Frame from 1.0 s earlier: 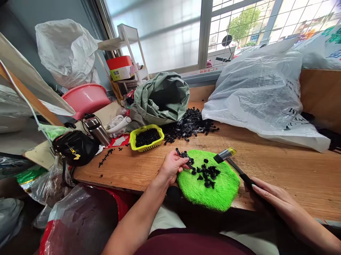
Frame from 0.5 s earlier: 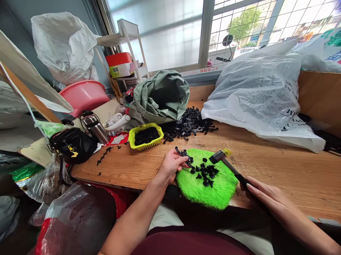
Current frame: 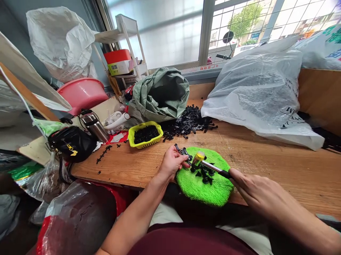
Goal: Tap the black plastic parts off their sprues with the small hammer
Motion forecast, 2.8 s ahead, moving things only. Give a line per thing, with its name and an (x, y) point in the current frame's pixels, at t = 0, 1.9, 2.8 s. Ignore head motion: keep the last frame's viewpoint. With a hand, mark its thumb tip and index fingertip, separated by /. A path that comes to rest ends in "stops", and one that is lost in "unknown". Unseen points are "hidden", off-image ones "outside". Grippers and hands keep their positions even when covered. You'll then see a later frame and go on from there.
small hammer with yellow and black head: (221, 172) hidden (285, 172)
left hand: (193, 156)/(181, 153) (201, 176)/(200, 178) (193, 158)/(199, 161)

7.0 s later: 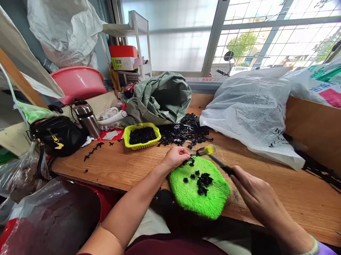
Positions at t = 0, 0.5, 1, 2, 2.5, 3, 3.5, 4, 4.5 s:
small hammer with yellow and black head: (223, 167) (225, 167) (227, 167) (224, 167) (226, 164) (227, 166) (219, 169) (217, 171) (230, 171)
black plastic sprue with parts: (190, 160) (189, 161) (189, 159) (190, 161) (191, 158) (191, 159) (192, 161) (192, 160) (183, 154)
left hand: (191, 158)/(189, 158) (189, 158)/(188, 158) (191, 156)/(189, 157) (191, 158)/(190, 159) (192, 155)/(189, 156) (191, 157)/(190, 158) (190, 158)/(189, 159) (190, 157)/(190, 160) (186, 154)/(183, 153)
right hand: (230, 176)/(229, 179) (229, 175)/(227, 179) (232, 175)/(232, 180) (230, 174)/(231, 180) (231, 172)/(232, 177) (231, 174)/(232, 180) (228, 173)/(229, 178) (228, 177)/(226, 181) (237, 180)/(230, 182)

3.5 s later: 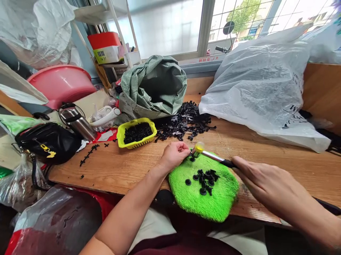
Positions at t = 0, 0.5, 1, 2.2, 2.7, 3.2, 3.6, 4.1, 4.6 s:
small hammer with yellow and black head: (223, 161) (221, 164) (237, 163) (239, 181) (246, 181) (253, 187) (250, 188) (241, 185) (255, 178)
black plastic sprue with parts: (192, 154) (192, 154) (181, 147) (181, 171) (180, 172) (181, 183) (186, 185) stops
left hand: (190, 150)/(189, 153) (189, 150)/(190, 153) (184, 147)/(181, 147) (190, 173)/(179, 167) (191, 174)/(177, 168) (185, 173)/(187, 171) (189, 175)/(191, 172) (189, 175)/(191, 172) (190, 176)/(192, 175)
right hand: (234, 166)/(236, 172) (235, 171)/(233, 175) (246, 173)/(237, 175) (254, 193)/(242, 191) (251, 197)/(237, 192) (271, 203)/(252, 192) (266, 203)/(250, 193) (262, 200)/(244, 194) (270, 195)/(253, 187)

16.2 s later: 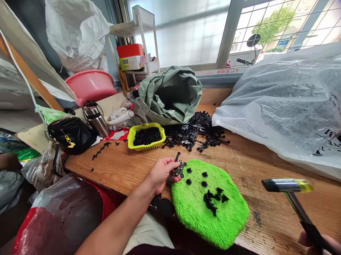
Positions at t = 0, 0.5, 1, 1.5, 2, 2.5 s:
small hammer with yellow and black head: hidden hidden (229, 175) (217, 173) (221, 164) (223, 177)
left hand: (181, 164)/(177, 167) (186, 167)/(183, 170) (185, 167)/(182, 170) (184, 168)/(182, 170) (188, 164)/(183, 170) (185, 167)/(182, 172)

